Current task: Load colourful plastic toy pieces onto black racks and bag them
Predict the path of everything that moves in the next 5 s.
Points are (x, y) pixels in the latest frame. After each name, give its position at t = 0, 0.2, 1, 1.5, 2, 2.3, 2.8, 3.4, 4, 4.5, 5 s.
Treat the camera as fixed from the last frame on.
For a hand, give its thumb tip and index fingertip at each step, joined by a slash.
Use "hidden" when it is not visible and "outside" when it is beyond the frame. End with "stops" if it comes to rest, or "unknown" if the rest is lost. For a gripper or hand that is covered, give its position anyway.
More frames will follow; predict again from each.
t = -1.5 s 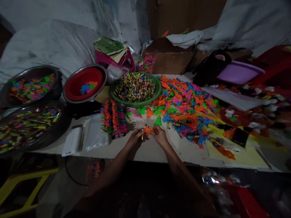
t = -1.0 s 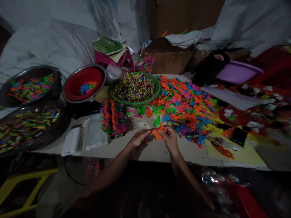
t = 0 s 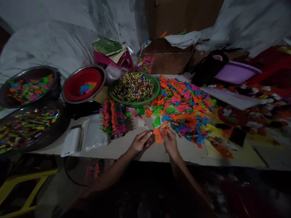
orange plastic toy piece: (158, 135) (159, 136) (154, 134) (153, 132) (180, 120) hidden hidden hidden hidden hidden hidden
green plastic toy piece: (157, 122) (157, 122) (157, 122) (157, 122) (157, 122) (153, 123) (159, 134) (154, 127) (167, 120) hidden hidden
left hand: (151, 133)/(154, 132) (152, 135)/(155, 134) (154, 137)/(152, 138) (153, 137)/(152, 139) (147, 137)/(146, 132) (146, 138)/(144, 131) (147, 136)/(145, 130) (152, 137)/(151, 132) (155, 138)/(153, 129) (148, 135)/(148, 128) (147, 134)/(149, 129)
right hand: (161, 130)/(161, 135) (161, 130)/(160, 134) (157, 133)/(157, 133) (158, 132)/(157, 133) (179, 119)/(180, 119) (150, 126)/(152, 121) (160, 139)/(158, 133) (156, 129)/(154, 129) (174, 125)/(176, 124) (140, 97)/(140, 94) (138, 94)/(139, 94)

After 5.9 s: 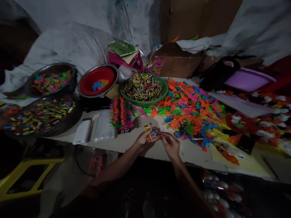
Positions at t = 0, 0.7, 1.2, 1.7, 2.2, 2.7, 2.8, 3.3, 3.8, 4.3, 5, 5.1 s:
green plastic toy piece: hidden (148, 110) (153, 123) (160, 135) (163, 129) (166, 130) (179, 124) hidden hidden hidden hidden hidden
orange plastic toy piece: (154, 112) (154, 112) (159, 120) (162, 123) (162, 123) (162, 123) (162, 123) (163, 124) (158, 130) (161, 129) (181, 120) hidden
handful of small colourful tubes: (151, 132) (144, 131) (141, 126) (141, 130) (152, 133) (157, 137) (150, 134) (143, 130) (148, 132) (151, 132) (149, 131) (143, 129)
left hand: (152, 128)/(155, 128) (150, 131)/(151, 132) (145, 127)/(143, 121) (146, 130)/(145, 125) (160, 135)/(159, 129) (160, 140)/(160, 134) (156, 134)/(155, 133) (150, 130)/(149, 132) (154, 132)/(154, 131) (157, 134)/(155, 129) (152, 132)/(153, 129) (147, 129)/(148, 127)
right hand: (161, 136)/(159, 133) (149, 117)/(147, 113) (152, 131)/(151, 127) (157, 135)/(160, 135) (166, 123)/(167, 123) (170, 124)/(171, 123) (178, 120)/(180, 119) (164, 129)/(164, 125) (158, 129)/(160, 132) (163, 127)/(165, 125) (179, 122)/(182, 120) (178, 118)/(182, 115)

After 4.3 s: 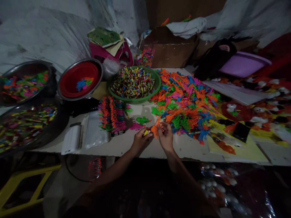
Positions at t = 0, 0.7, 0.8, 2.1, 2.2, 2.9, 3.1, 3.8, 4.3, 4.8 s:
orange plastic toy piece: (156, 129) (177, 118) hidden hidden hidden hidden hidden hidden hidden hidden
green plastic toy piece: (142, 120) (142, 120) (142, 120) (160, 139) (160, 138) (161, 138) (162, 133) hidden hidden hidden
handful of small colourful tubes: (146, 133) (144, 131) (138, 130) (152, 135) (152, 135) (154, 138) (156, 135) hidden hidden hidden
small pink and yellow tubes: hidden hidden hidden hidden hidden hidden hidden hidden (148, 129) (135, 132)
left hand: (152, 134)/(150, 129) (148, 132)/(148, 128) (142, 129)/(143, 127) (156, 138)/(156, 134) (156, 138)/(156, 134) (157, 140)/(160, 137) (156, 136)/(159, 134) (143, 128)/(145, 123) (145, 133)/(142, 124) (135, 135)/(135, 129)
right hand: (158, 126)/(160, 124) (174, 118)/(178, 115) (174, 115)/(177, 110) (162, 133)/(161, 139) (162, 132)/(160, 137) (162, 132)/(161, 136) (166, 127)/(165, 129) (139, 97)/(137, 95) (151, 131)/(151, 131) (143, 142)/(143, 129)

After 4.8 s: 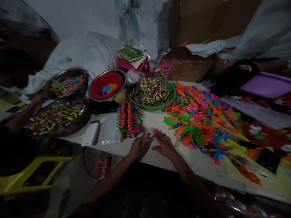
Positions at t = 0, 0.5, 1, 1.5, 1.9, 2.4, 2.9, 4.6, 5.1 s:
pink plastic toy piece: (156, 132) (170, 167) (172, 171) (173, 168) (173, 151) (175, 144) hidden hidden hidden
small pink and yellow tubes: (146, 137) (154, 148) (158, 162) (164, 159) (163, 149) (164, 146) hidden hidden hidden
left hand: (146, 140)/(146, 134) (156, 154)/(158, 151) (162, 166)/(163, 163) (170, 163)/(169, 163) (167, 150)/(167, 150) (168, 148)/(169, 144) (144, 133)/(148, 127) unknown
right hand: (153, 148)/(154, 136) (172, 166)/(169, 161) (170, 158)/(168, 153) (174, 154)/(171, 152) (171, 147)/(168, 143) (170, 142)/(171, 147) (190, 126)/(198, 123) (176, 139)/(175, 134) (173, 152)/(171, 148)

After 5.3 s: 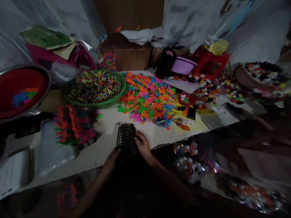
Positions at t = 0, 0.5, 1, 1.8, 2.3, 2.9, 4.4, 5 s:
black slotted plastic rack: (123, 140) (116, 142) (116, 145) (116, 145) (116, 145) (116, 145) (116, 145) (118, 135)
pale yellow sticker backing sheet: (52, 101) (51, 102) (49, 103) (18, 64) (128, 135) (120, 166) (47, 174) (84, 168)
bright yellow label sticker: hidden hidden hidden (34, 76) (139, 130) (135, 148) (144, 130) (141, 139)
left hand: (122, 148)/(124, 145) (112, 146)/(113, 144) (46, 112)/(48, 115) outside (95, 148)/(98, 144) (134, 130)/(136, 134) (69, 177)/(71, 170) (118, 166)/(126, 159)
right hand: (135, 137)/(134, 134) (139, 134)/(140, 131) (137, 137)/(137, 133) (139, 134)/(139, 130) (147, 123)/(157, 111) (138, 138)/(137, 131) (149, 124)/(151, 123) (146, 133)/(148, 133)

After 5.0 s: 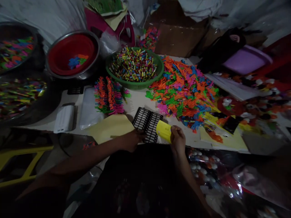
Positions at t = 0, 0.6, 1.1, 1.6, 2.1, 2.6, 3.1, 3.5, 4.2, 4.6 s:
black slotted plastic rack: (153, 128) (156, 137) (156, 139) (157, 139) (157, 139) (157, 139) (158, 138) (161, 137) (183, 132) hidden
pale yellow sticker backing sheet: (110, 128) (110, 128) (110, 128) (110, 128) (110, 128) (110, 128) (110, 128) (110, 128) (133, 135) (153, 123)
bright yellow label sticker: (164, 131) (171, 128) (160, 138) (160, 139) (160, 138) (159, 138) (158, 137) (159, 136) hidden hidden
left hand: (136, 147)/(143, 144) (132, 158)/(139, 150) (139, 152)/(142, 146) (145, 148)/(146, 145) (148, 147)/(150, 145) (148, 148)/(150, 147) (148, 149)/(151, 147) (149, 150)/(150, 147) (135, 106)/(133, 104) (121, 101)/(135, 103)
right hand: (172, 127)/(173, 128) (176, 126)/(177, 126) (162, 130)/(163, 129) (162, 130)/(162, 129) (161, 130)/(162, 129) (161, 129)/(161, 128) (164, 128)/(167, 122) (154, 152)/(150, 144) (154, 136)/(154, 115) (176, 124)/(176, 117)

